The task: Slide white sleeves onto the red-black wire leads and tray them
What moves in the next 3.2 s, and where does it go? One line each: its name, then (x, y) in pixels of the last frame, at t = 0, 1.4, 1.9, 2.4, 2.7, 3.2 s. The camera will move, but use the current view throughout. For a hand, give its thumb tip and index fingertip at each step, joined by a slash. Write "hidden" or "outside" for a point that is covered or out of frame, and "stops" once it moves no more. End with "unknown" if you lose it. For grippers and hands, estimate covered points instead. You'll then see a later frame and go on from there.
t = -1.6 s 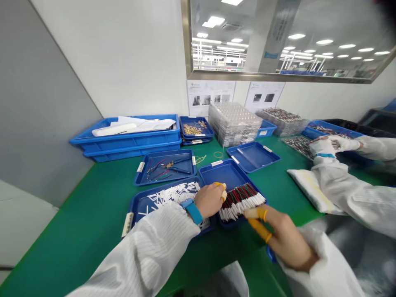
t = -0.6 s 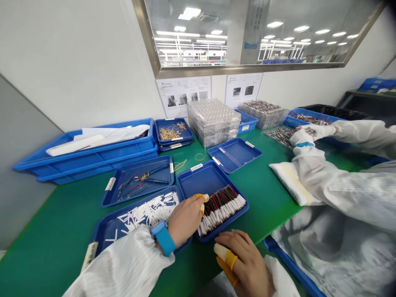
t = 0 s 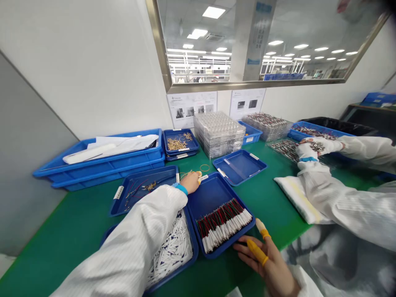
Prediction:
blue tray of sleeved red-black wires: (218, 213) (223, 218) (224, 212) (223, 213) (218, 218) (210, 206)
blue tray of white sleeves: (162, 247) (162, 247) (162, 247) (162, 247) (162, 247) (127, 286)
left hand: (202, 181)/(202, 177) (206, 252)/(220, 260) unknown
right hand: (260, 235)/(249, 233) (199, 175)/(197, 175) (197, 176)/(195, 177) (195, 179)/(194, 178) (196, 195)/(191, 195) (179, 221)/(182, 221)

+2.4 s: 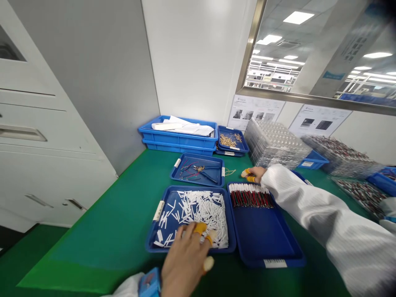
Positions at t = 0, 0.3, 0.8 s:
blue tray of sleeved red-black wires: (262, 223) (261, 223) (252, 209)
blue tray of white sleeves: (193, 218) (193, 218) (166, 232)
left hand: (207, 265)/(216, 250) (161, 261)/(178, 254) (108, 277)/(123, 245)
right hand: (242, 177)/(240, 175) (244, 192)/(238, 189) (217, 206)/(219, 208)

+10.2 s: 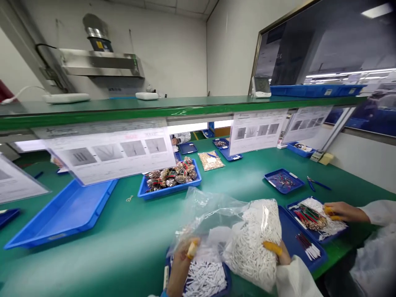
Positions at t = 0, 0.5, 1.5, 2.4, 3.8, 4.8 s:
clear plastic bag of white sleeves: (241, 239) (225, 241) (218, 250) (220, 256) (201, 277) (223, 261)
left hand: (198, 248)/(193, 239) (170, 249)/(175, 245) (158, 284)/(159, 271) (159, 291)/(165, 277) outside (206, 234)/(208, 230)
right hand: (267, 236)/(260, 228) (248, 247)/(246, 221) (240, 238)/(237, 213) (250, 232)/(248, 212) (222, 238)/(222, 220) (214, 247)/(215, 218)

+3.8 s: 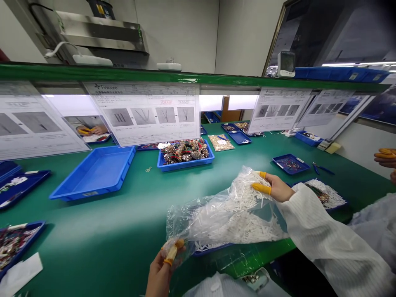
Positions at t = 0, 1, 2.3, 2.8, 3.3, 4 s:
blue tray of white sleeves: (213, 235) (213, 235) (213, 235) (213, 235) (213, 235) (214, 225)
clear plastic bag of white sleeves: (232, 214) (245, 209) (256, 208) (269, 194) (263, 171) (307, 143)
left hand: (176, 249)/(175, 240) (231, 189)/(232, 187) (245, 223)/(240, 215) (250, 182)/(249, 177) (261, 161)/(260, 158) (222, 192)/(222, 190)
right hand: (253, 185)/(248, 176) (235, 201)/(234, 182) (261, 200)/(257, 196) unknown

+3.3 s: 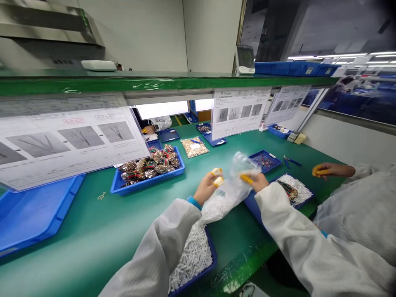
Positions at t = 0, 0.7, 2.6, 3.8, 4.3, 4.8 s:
blue tray of white sleeves: (189, 256) (185, 254) (184, 260) (184, 263) stops
clear plastic bag of white sleeves: (226, 191) (271, 151) (178, 174) stops
left hand: (223, 180)/(223, 175) (191, 215)/(192, 210) (171, 222)/(170, 218) (149, 279)/(147, 273) (146, 296)/(144, 287) (148, 292)/(147, 279)

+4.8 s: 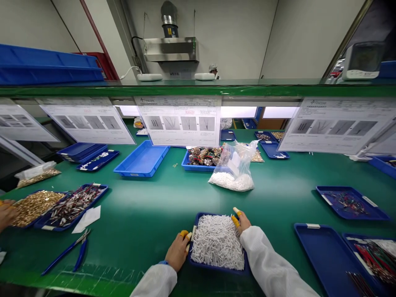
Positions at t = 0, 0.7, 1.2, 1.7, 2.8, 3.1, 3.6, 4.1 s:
blue tray of white sleeves: (218, 242) (216, 243) (226, 248) (228, 250) (225, 246) (229, 246) stops
left hand: (191, 244)/(192, 235) (189, 232)/(188, 227) (198, 250)/(197, 246) (191, 237)/(189, 231) (201, 260)/(200, 254) (208, 245)/(207, 240) outside/(203, 295) (210, 259)/(209, 250)
right hand: (232, 217)/(231, 211) (225, 230)/(222, 222) (219, 209)/(218, 205) unknown

